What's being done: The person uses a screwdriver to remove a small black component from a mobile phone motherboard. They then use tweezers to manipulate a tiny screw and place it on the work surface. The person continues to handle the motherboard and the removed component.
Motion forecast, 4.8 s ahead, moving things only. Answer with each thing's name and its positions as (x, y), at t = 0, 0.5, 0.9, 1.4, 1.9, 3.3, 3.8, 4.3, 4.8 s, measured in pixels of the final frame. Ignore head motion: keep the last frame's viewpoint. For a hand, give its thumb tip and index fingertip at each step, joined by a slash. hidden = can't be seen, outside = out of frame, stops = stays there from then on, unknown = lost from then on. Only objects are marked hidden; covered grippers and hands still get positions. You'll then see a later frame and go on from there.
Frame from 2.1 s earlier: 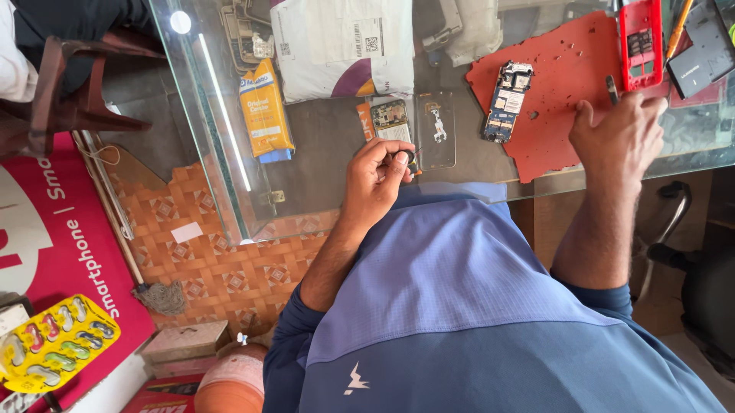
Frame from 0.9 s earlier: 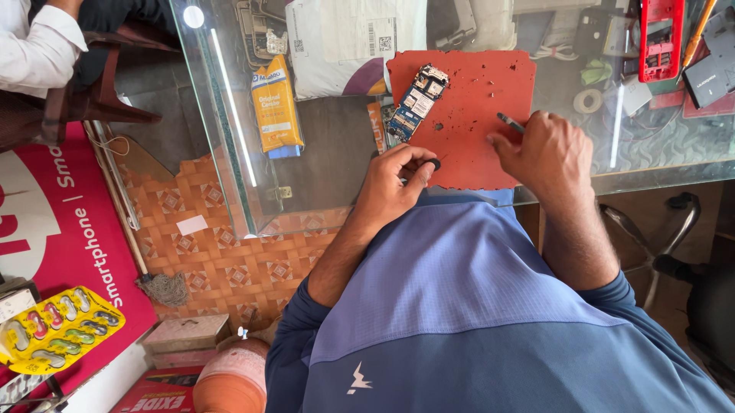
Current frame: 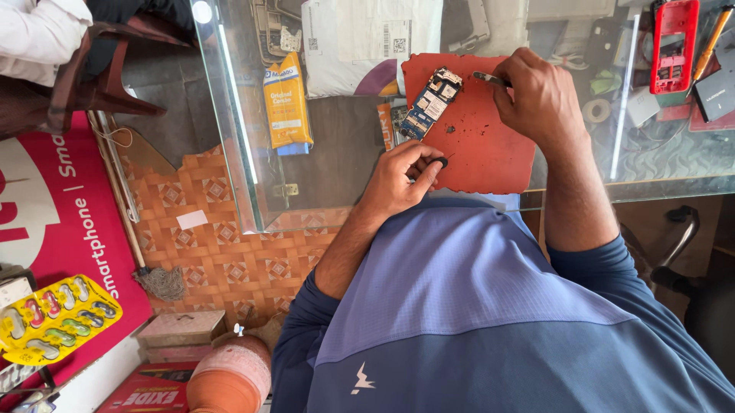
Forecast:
metal tweezers: (493, 79) (465, 91) (541, 27) (530, 87) (506, 80) hidden (604, 80) (599, 90) (600, 102)
red phone housing: (673, 46) (673, 46) (673, 46) (673, 46) (673, 46) (693, 44) (597, 74) (590, 81) (620, 73)
black phone front cover with keypad: hidden hidden hidden hidden hidden (685, 53) (593, 86) (581, 91) (574, 86)
right hand: (497, 78)/(500, 76) (465, 94)/(468, 88) (539, 38)/(539, 26) (513, 104)/(524, 93) (496, 80)/(503, 77) (664, 59)/(716, 31) (574, 102)/(613, 91) (560, 105)/(608, 93) (574, 107)/(603, 106)

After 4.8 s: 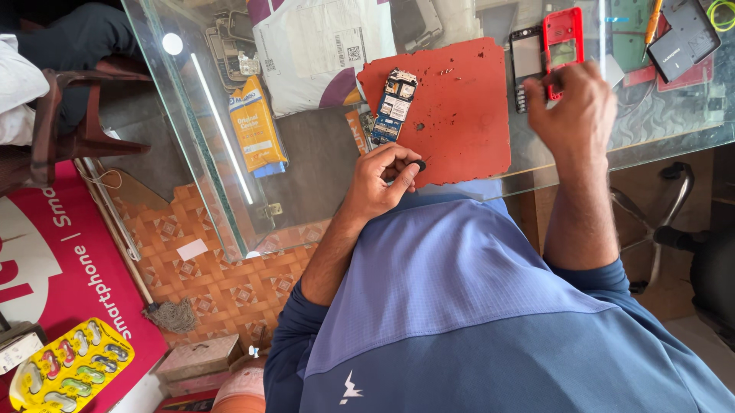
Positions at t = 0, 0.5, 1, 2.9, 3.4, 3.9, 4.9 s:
metal tweezers: (555, 78) (541, 71) (605, 38) hidden hidden hidden (670, 25)
red phone housing: (564, 48) (528, 65) stops
black phone front cover with keypad: (527, 67) (529, 68) (580, 41) (538, 73) (538, 73) (538, 73) hidden
black phone back cover: (683, 42) (683, 42) (683, 42) hidden hidden (654, 32) (547, 52)
right hand: (531, 87)/(559, 82) (517, 96)/(548, 81) (578, 76)/(608, 42) unknown

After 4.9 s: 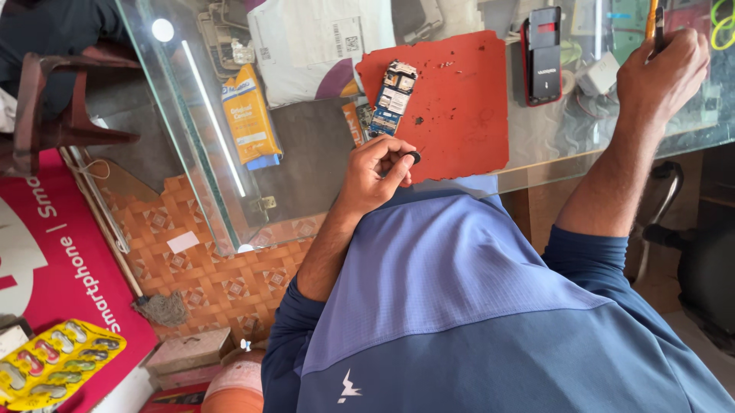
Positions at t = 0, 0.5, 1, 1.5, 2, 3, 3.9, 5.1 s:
small black oval speaker: (412, 157) (412, 156) (404, 150) (371, 162) (383, 196) (383, 181) (377, 176) (374, 173)
metal tweezers: (659, 29) (680, 36) (579, 61) (472, 87) (461, 108) stops
orange screwdriver: (651, 19) (667, 25) hidden hidden hidden hidden hidden hidden
left hand: (410, 158)/(412, 153) (411, 157)/(412, 152) (401, 152)/(403, 145) (369, 168)/(365, 148) (372, 199)/(368, 185) (373, 191)/(367, 174) (372, 183)/(367, 168) (365, 182)/(360, 164)
right hand: (654, 43)/(670, 35) (676, 28)/(688, 28) unknown

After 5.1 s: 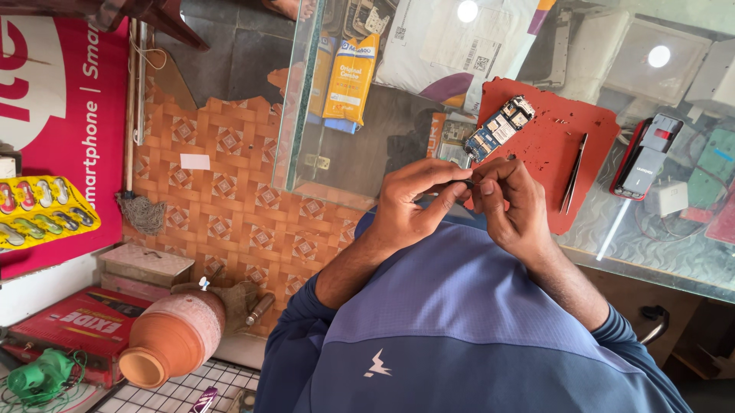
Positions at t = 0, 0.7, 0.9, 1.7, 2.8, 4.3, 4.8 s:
small black oval speaker: (469, 184) (456, 175) (457, 177) (468, 187) (470, 191) (513, 187) (592, 209)
left hand: (460, 188)/(468, 170) (448, 178)/(455, 162) (449, 181)/(455, 162) (464, 192)/(469, 177) (470, 197)/(469, 183) (500, 183)/(493, 168) (496, 150)/(483, 107)
right hand: (487, 179)/(487, 182) (527, 168)/(520, 168) (503, 182)/(499, 160) (475, 187)/(478, 183) (479, 186)/(488, 185) (528, 193)/(529, 185) (592, 211)/(601, 196)

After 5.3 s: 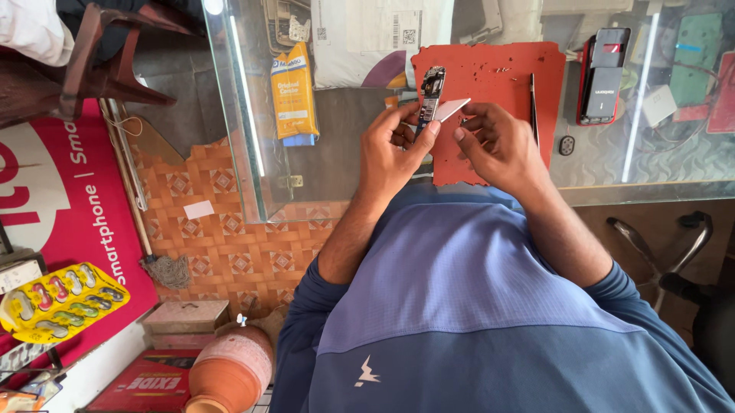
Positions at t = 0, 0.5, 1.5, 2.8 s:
blue phone motherboard: (428, 106) (430, 118) (413, 177) (315, 215)
left hand: (437, 126)/(424, 104) (410, 126)/(432, 126) (401, 172)/(429, 168) (297, 219)/(313, 214)
right hand: (460, 130)/(465, 109) (448, 126)/(451, 105) (426, 167)/(408, 145) (323, 199)/(317, 175)

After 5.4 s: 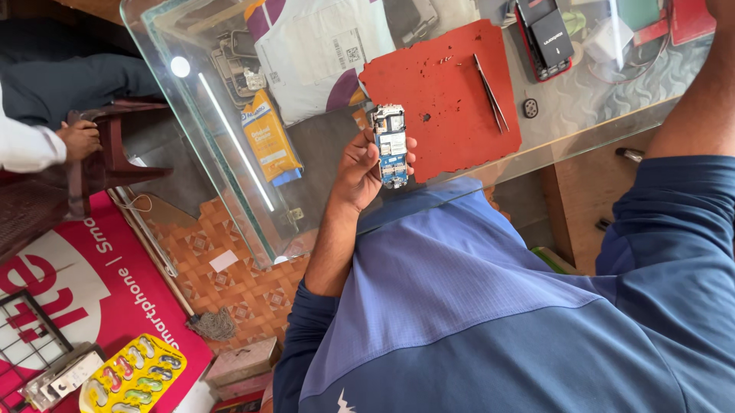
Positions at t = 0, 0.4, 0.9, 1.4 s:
bunch of green rubber bands: hidden (648, 13) (569, 78) (575, 103)
right hand: (670, 6)/outside (632, 30)/(633, 22) (541, 102)/(557, 100) (634, 20)/(642, 8)

